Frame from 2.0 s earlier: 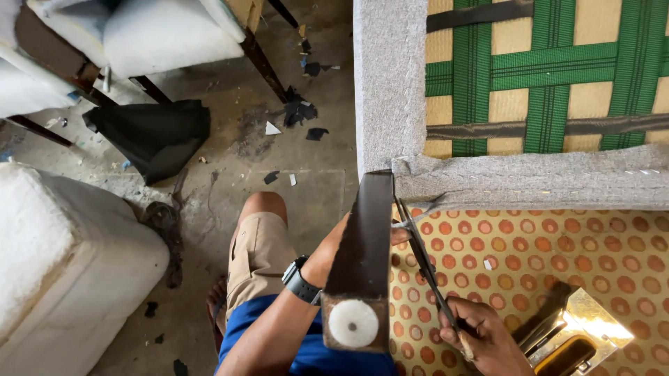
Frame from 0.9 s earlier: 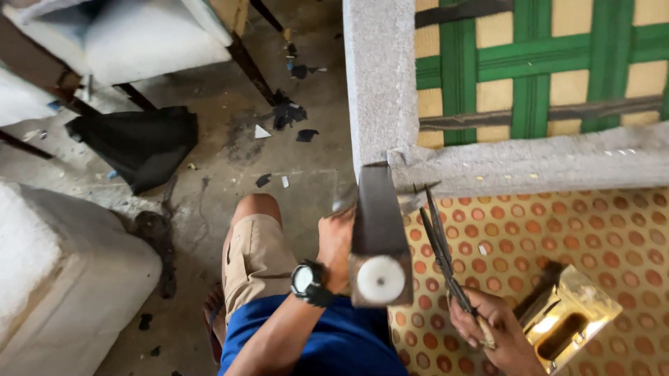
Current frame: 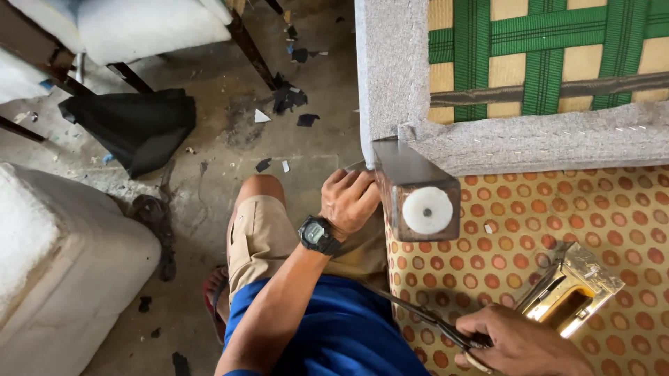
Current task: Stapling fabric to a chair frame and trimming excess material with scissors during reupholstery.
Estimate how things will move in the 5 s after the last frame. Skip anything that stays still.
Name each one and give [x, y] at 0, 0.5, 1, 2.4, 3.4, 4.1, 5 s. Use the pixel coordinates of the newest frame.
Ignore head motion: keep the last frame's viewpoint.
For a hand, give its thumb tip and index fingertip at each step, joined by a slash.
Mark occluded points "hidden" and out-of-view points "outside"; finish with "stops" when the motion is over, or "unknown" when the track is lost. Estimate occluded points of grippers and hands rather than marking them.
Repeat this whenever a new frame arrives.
large metal scissors: [433, 320] [468, 293] [469, 278] [438, 239] [429, 235] [433, 239] [414, 282]
narrow gray fabric strip: [358, 167] [370, 190] [416, 178] [404, 187] [404, 191] [410, 196] [418, 208]
left hand: [379, 179]/[372, 191] [391, 195]/[382, 209] [379, 189]/[375, 207] [389, 188]/[394, 201] [391, 196]/[401, 190] [392, 214]/[402, 190] [404, 235]/[412, 231]
right hand: [448, 354]/[482, 351] [496, 336]/[507, 348] [487, 311]/[502, 329] [453, 285]/[467, 296] [445, 279]/[452, 293] [459, 283]/[456, 294] [383, 318]/[391, 329]

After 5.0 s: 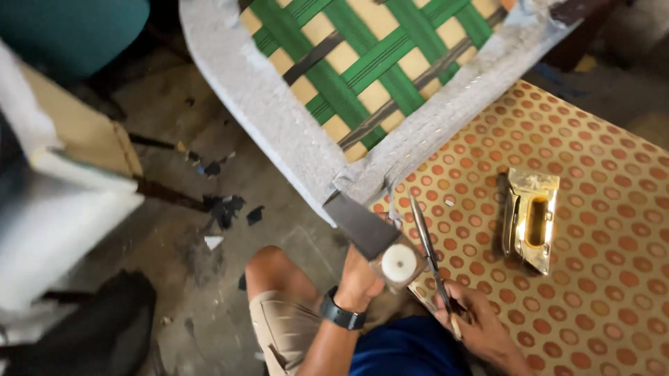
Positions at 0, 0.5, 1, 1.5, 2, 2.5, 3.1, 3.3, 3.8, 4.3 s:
large metal scissors: [433, 265] [438, 237] [445, 228] [439, 274] [430, 267] [440, 205] [422, 170] [425, 165] [432, 162] [440, 168]
narrow gray fabric strip: [393, 211] [387, 197] [396, 196] [386, 192] [387, 184] [401, 189] [403, 194] [404, 191] [407, 192] [411, 195]
left hand: [399, 237]/[402, 229] [391, 249]/[387, 260] [385, 248]/[392, 253] [378, 231]/[386, 220] [379, 217]/[383, 209] [366, 213]/[368, 209] [361, 231]/[361, 229] [361, 236]/[360, 234] [410, 201]/[405, 202] [422, 206]/[414, 209]
right hand: [434, 311]/[446, 314] [440, 300]/[455, 272] [439, 299]/[435, 286] [438, 299]/[446, 315] [431, 291]/[440, 308] [447, 277]/[454, 296] [408, 209]/[416, 208] [408, 203]/[423, 217] [421, 207]/[427, 212] [431, 204]/[437, 212]

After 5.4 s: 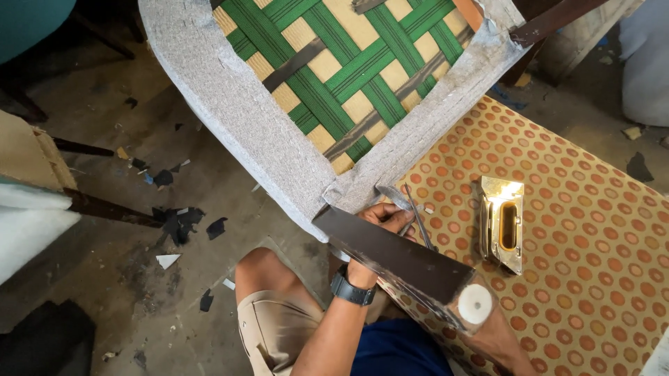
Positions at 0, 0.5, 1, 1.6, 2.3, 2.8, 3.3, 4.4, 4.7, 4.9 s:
large metal scissors: [426, 238] [427, 240] [461, 256] [464, 287] [461, 266] stops
narrow gray fabric strip: [399, 200] [401, 201] [390, 214] [342, 250] [338, 252] [333, 248] [323, 235] [329, 256] [321, 261] [327, 255]
left hand: [412, 211]/[411, 216] [412, 213]/[411, 220] [398, 235]/[392, 252] [345, 252]/[339, 247] [334, 276]/[329, 272] [325, 259]/[322, 265] [303, 231]/[305, 236] [309, 257]/[313, 264] [312, 259]/[318, 262] [319, 268]/[321, 257]
right hand: [444, 314]/[449, 285] [434, 312]/[441, 298] [461, 301]/[456, 289] [452, 288]/[464, 290] [362, 241]/[357, 246] [348, 236]/[349, 250] [341, 237]/[337, 245] [338, 272]/[338, 262] [325, 261]/[322, 263] [328, 261]/[329, 265]

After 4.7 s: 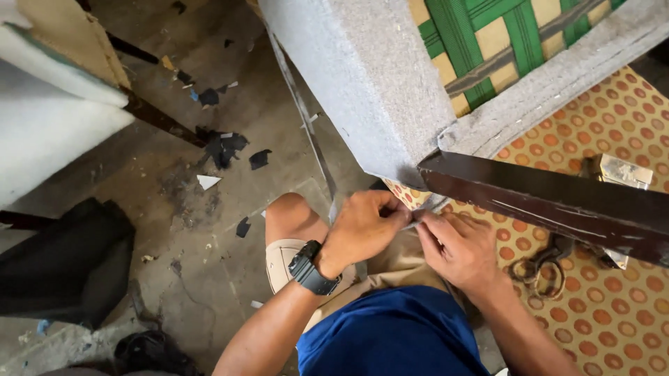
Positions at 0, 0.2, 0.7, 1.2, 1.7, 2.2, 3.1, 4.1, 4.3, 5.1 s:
large metal scissors: [552, 254] [552, 254] [552, 254] [558, 248] [561, 287] [464, 280] [448, 257] [447, 250] [446, 248] [522, 305]
narrow gray fabric strip: [416, 217] [421, 212] [416, 213] [436, 222] [426, 220] [420, 216] [418, 211] [416, 215] [415, 216] [424, 246]
left hand: [408, 213]/[408, 217] [416, 224]/[413, 213] [414, 220]/[411, 222] [429, 236]/[428, 246] [419, 229]/[418, 242] [417, 224]/[413, 239] [414, 225]/[405, 235] [416, 222]/[405, 246] [414, 224]/[402, 247] [420, 230]/[433, 252]
right hand: [420, 218]/[417, 220] [420, 219]/[420, 223] [478, 239]/[472, 219] [539, 266]/[561, 278] [544, 336]/[540, 337] [488, 329]/[497, 331] [462, 297]/[476, 300] [463, 291]/[482, 294] [461, 294]/[480, 298] [539, 359]/[535, 365]

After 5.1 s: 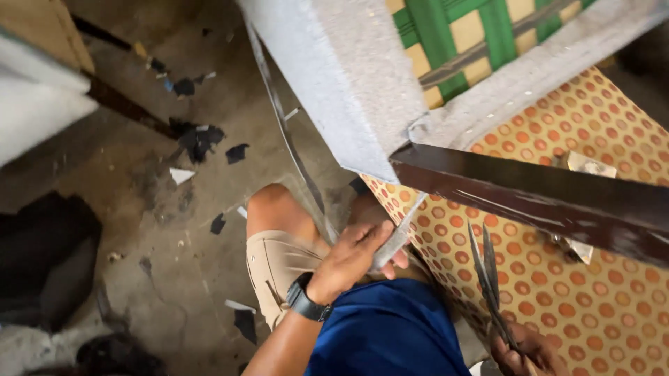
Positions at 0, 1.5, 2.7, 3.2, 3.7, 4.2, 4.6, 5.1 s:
large metal scissors: [492, 299] [472, 315] [423, 298] [417, 282] [415, 277] [411, 276] [402, 276] [408, 272]
narrow gray fabric strip: [395, 240] [425, 239] [424, 225] [428, 228] [429, 235] [426, 236] [428, 223] [427, 226]
left hand: [391, 223]/[404, 246] [419, 244]/[416, 256] [411, 241]/[410, 241] [416, 244]/[420, 241] [422, 245]/[424, 246] [419, 244]/[419, 246] [419, 232]/[418, 230] [419, 231]/[418, 235]
right hand: [507, 352]/[504, 358] [475, 365]/outside [426, 337]/[416, 357] [412, 331]/[407, 345] [403, 327]/[401, 337] [398, 320]/[401, 339] [387, 322]/[390, 336] [400, 315]/[395, 329]

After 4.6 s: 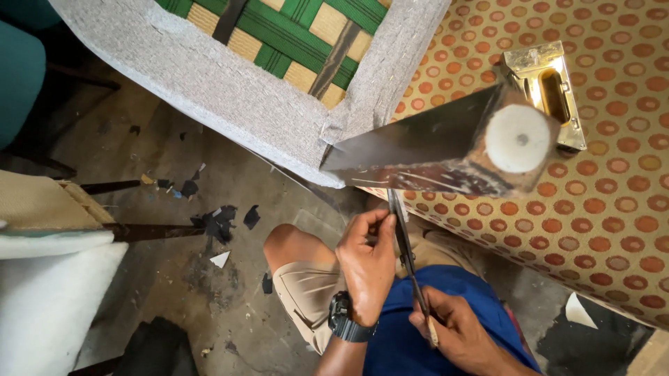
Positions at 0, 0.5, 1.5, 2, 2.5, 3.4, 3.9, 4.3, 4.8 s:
large metal scissors: [408, 261] [406, 257] [405, 252] [409, 252] [409, 252] [419, 260] [420, 265] [399, 186] [392, 180]
narrow gray fabric strip: [392, 206] [392, 209] [381, 116] [395, 227] [380, 131] [385, 141] [383, 148] [380, 152] [378, 153]
left hand: [388, 218]/[388, 216] [388, 218]/[389, 221] [384, 202]/[383, 206] [384, 208]/[383, 217] [374, 212]/[374, 222] [403, 197]/[387, 212] [390, 212]/[357, 213] [351, 208]/[344, 188] [332, 211]/[355, 191]
right hand: [410, 312]/[425, 323] [412, 301]/[422, 315] [406, 299]/[418, 314] [411, 288]/[424, 305] [409, 288]/[422, 305] [413, 273]/[423, 295] [409, 277]/[422, 293] [411, 276]/[426, 294] [410, 274]/[422, 290]

